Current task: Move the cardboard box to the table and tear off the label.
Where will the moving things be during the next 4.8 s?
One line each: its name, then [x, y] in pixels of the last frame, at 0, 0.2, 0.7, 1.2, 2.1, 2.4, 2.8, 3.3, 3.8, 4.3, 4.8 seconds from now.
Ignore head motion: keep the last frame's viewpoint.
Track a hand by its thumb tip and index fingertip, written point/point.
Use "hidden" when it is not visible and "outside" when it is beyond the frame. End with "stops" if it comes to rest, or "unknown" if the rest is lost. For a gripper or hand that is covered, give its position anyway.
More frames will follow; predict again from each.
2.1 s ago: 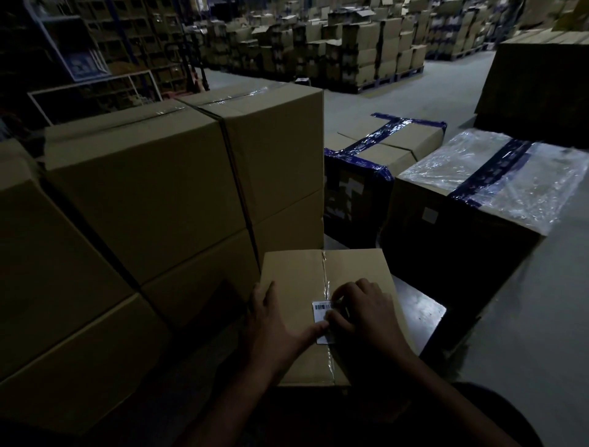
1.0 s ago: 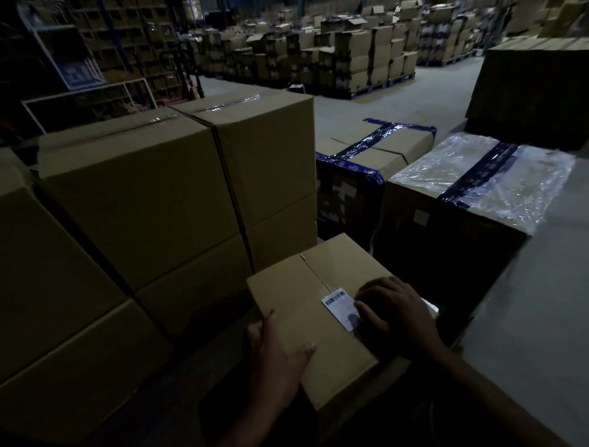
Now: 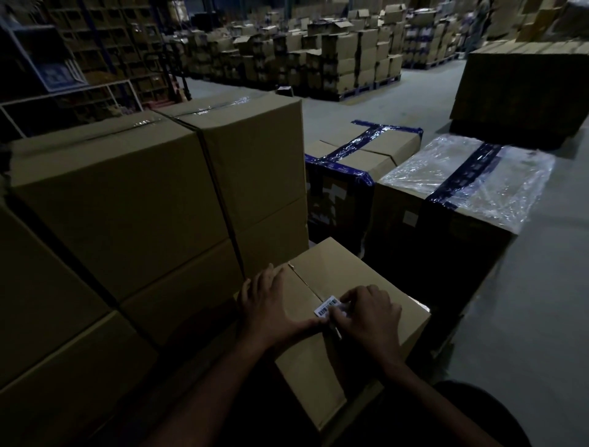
small cardboard box: [331, 330] [328, 331] [326, 332] [316, 337] [310, 340] [309, 340] [309, 340] [309, 340] [307, 345] stops
white barcode label: [329, 310] [326, 311] [324, 311] [320, 322] stops
left hand: [325, 317]/[283, 263] [323, 319]/[278, 266] [321, 319]/[274, 269] [303, 322]/[252, 291] [314, 330]/[267, 286] [313, 330]/[268, 287] [313, 330]/[267, 286] [313, 330]/[267, 287] [304, 341]/[256, 303] [310, 331]/[274, 287] [310, 331]/[274, 287]
right hand: [332, 302]/[342, 294] [328, 302]/[337, 293] [328, 302]/[335, 296] [328, 326]/[338, 306] [326, 321]/[336, 308] [330, 312]/[341, 307] [332, 312]/[345, 309] [339, 318]/[354, 310] [331, 316]/[337, 302] [329, 303]/[340, 301] [336, 306]/[335, 302]

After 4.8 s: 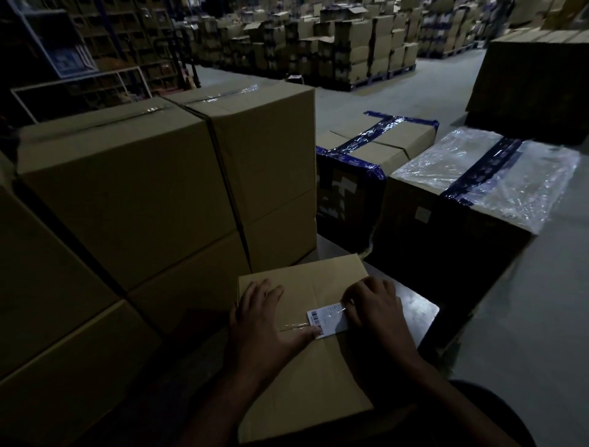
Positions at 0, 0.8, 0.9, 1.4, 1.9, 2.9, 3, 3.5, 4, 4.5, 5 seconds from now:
small cardboard box: [311, 344] [310, 345] [312, 345] [318, 350] stops
left hand: [318, 328]/[281, 282] [319, 329]/[279, 281] [321, 328]/[277, 280] [325, 338]/[275, 302] [332, 338]/[285, 284] stops
right hand: [346, 303]/[344, 299] [353, 305]/[355, 298] [356, 318]/[362, 300] [344, 313]/[347, 300] [338, 316]/[341, 299] [340, 296]/[339, 295] [342, 295]/[339, 295] [333, 294]/[337, 293] [329, 288]/[339, 290] [330, 284]/[336, 289] [325, 296]/[326, 289]

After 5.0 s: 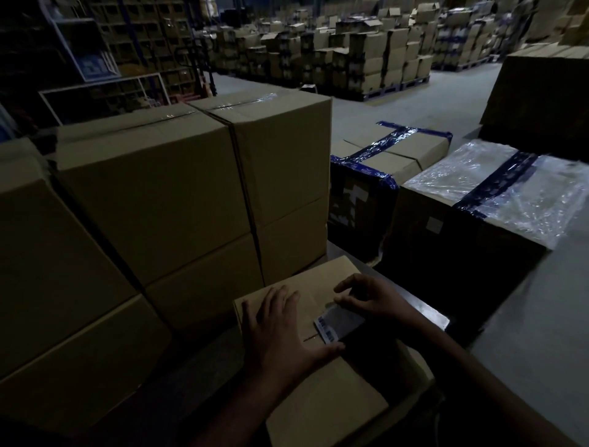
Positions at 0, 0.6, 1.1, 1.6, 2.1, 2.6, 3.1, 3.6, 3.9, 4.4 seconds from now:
small cardboard box: [329, 355] [324, 352] [326, 355] [330, 359] [318, 364] [318, 364] [318, 364] [318, 364] [330, 363] [321, 385]
white barcode label: [337, 323] [337, 319] [355, 304] [417, 332] outside outside hidden hidden hidden hidden
left hand: [344, 340]/[297, 286] [305, 307]/[300, 294] [290, 312]/[298, 298] [303, 322]/[309, 303] outside/[545, 435] outside outside/[514, 431] [505, 386]/[494, 360] [371, 373]/[354, 344] [303, 427]/[227, 384]
right hand: [335, 300]/[336, 294] [335, 318]/[348, 316] [360, 305]/[362, 309] [428, 328]/[423, 327] outside outside outside [455, 361]/[458, 355] [403, 359]/[410, 331] [378, 385]/[392, 344]

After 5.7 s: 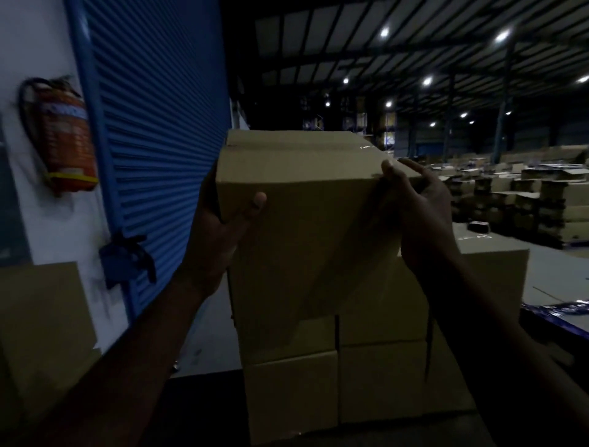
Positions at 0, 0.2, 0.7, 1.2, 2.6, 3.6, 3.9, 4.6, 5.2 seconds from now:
small cardboard box: [313, 230] [299, 209] [274, 207] [275, 213] [279, 207] stops
small cardboard box: [44, 336] [44, 336] [44, 336] [44, 336] [44, 336] outside outside [174, 446] outside
left hand: [264, 196]/[235, 162] [253, 164]/[242, 145] [238, 156]/[235, 159] [243, 168]/[238, 169] [103, 321]/[67, 307] outside outside [75, 440]/[47, 435] outside
right hand: [389, 163]/[398, 154] [354, 146]/[360, 142] [313, 156]/[320, 151] [315, 168]/[324, 159] [133, 308]/[144, 286] outside [1, 310]/[3, 306] outside/[256, 414] outside

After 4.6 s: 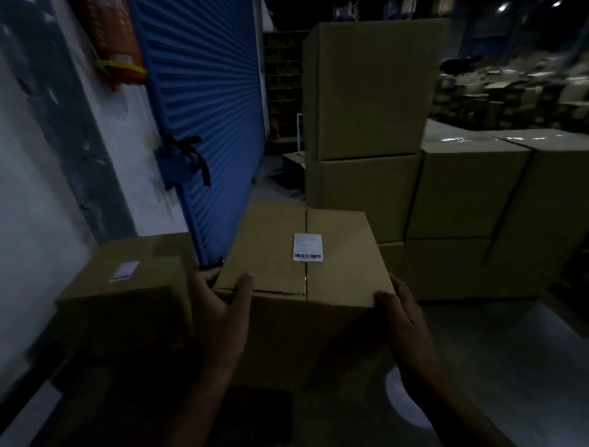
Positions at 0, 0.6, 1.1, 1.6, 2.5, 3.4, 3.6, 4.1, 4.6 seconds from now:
small cardboard box: [302, 290] [490, 359] [527, 334] [572, 343] outside outside outside [584, 322] [582, 322]
white barcode label: [308, 247] [308, 247] [308, 247] [308, 247] [308, 247] [583, 298] [588, 293] [581, 291] [571, 290]
left hand: [250, 270]/[222, 268] [423, 342]/[401, 324] [476, 323]/[444, 294] [508, 306]/[488, 272] [555, 318]/[520, 278] [555, 316]/[521, 280] [558, 316]/[524, 281] [525, 298]/[519, 282] [515, 291]/[519, 281]
right hand: [380, 286]/[381, 267] [571, 397]/[564, 374] [545, 376]/[576, 400] [568, 346]/outside [570, 318]/[572, 313] [569, 304]/[573, 307] [569, 308]/[576, 311] [557, 299]/[559, 303] [547, 295]/[544, 302]

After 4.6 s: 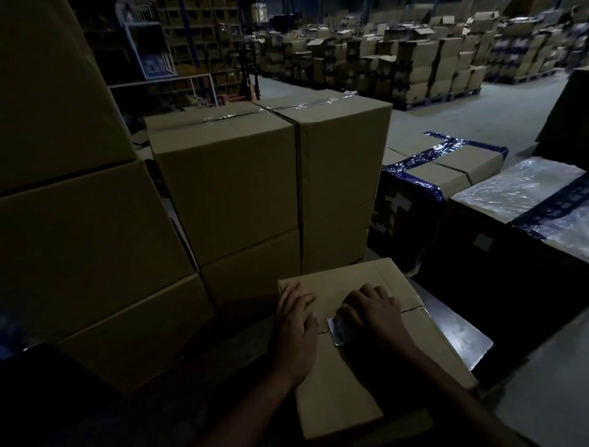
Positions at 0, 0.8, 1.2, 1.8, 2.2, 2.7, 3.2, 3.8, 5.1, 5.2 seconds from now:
small cardboard box: [365, 346] [365, 344] [372, 348] [343, 344] [361, 348] [360, 345] [361, 345] [361, 345] [350, 346] [347, 346]
white barcode label: [341, 330] [337, 330] [358, 330] [358, 330] [358, 330] [352, 323] [353, 324] [355, 323] [348, 325] [348, 325]
left hand: [313, 308]/[317, 291] [315, 308]/[319, 294] [324, 301]/[307, 285] [324, 363]/[289, 364] [344, 383]/[308, 386] [356, 334]/[331, 284] [356, 335]/[335, 295] [359, 337]/[335, 294] [334, 317]/[297, 291] [342, 317]/[304, 287]
right hand: [340, 303]/[344, 305] [337, 309]/[331, 301] [375, 369]/[387, 364] [380, 297]/[381, 297] [367, 300]/[368, 311] [356, 318]/[360, 309] [367, 309]/[364, 312] [369, 315]/[365, 309] [365, 329]/[365, 321] [365, 328]/[365, 324]

